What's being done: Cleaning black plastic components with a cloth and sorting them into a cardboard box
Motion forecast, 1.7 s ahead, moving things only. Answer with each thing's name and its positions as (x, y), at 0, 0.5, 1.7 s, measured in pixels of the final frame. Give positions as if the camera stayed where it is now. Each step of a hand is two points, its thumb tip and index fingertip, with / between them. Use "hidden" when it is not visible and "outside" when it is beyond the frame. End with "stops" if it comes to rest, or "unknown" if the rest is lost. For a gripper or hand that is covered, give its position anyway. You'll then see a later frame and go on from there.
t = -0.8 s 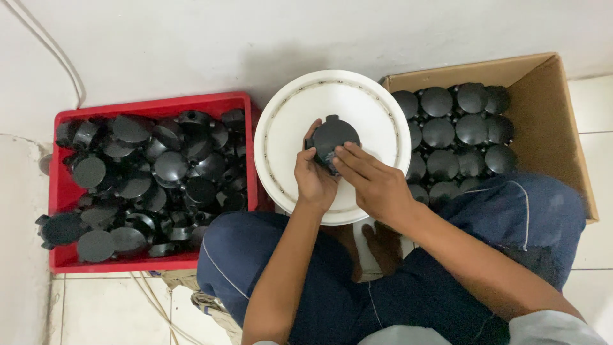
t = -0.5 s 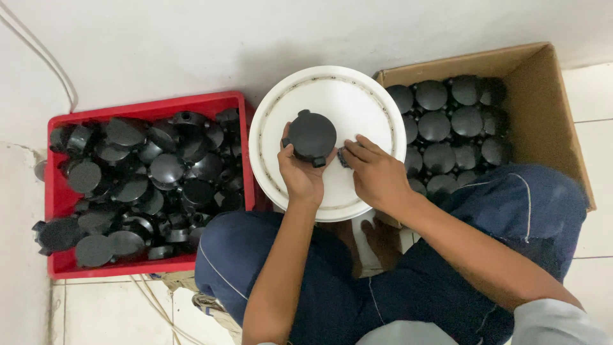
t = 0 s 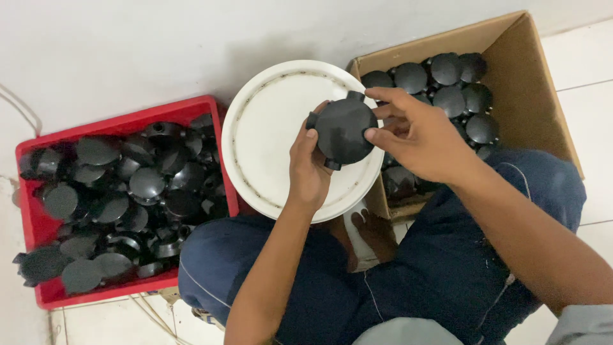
round black plastic component: (345, 130) (486, 101) (458, 139)
left hand: (311, 127)/(322, 102) (450, 94)/(462, 100) (466, 158)/(459, 159)
right hand: (373, 134)/(372, 93) (509, 111)/(511, 80) (473, 137)/(475, 133)

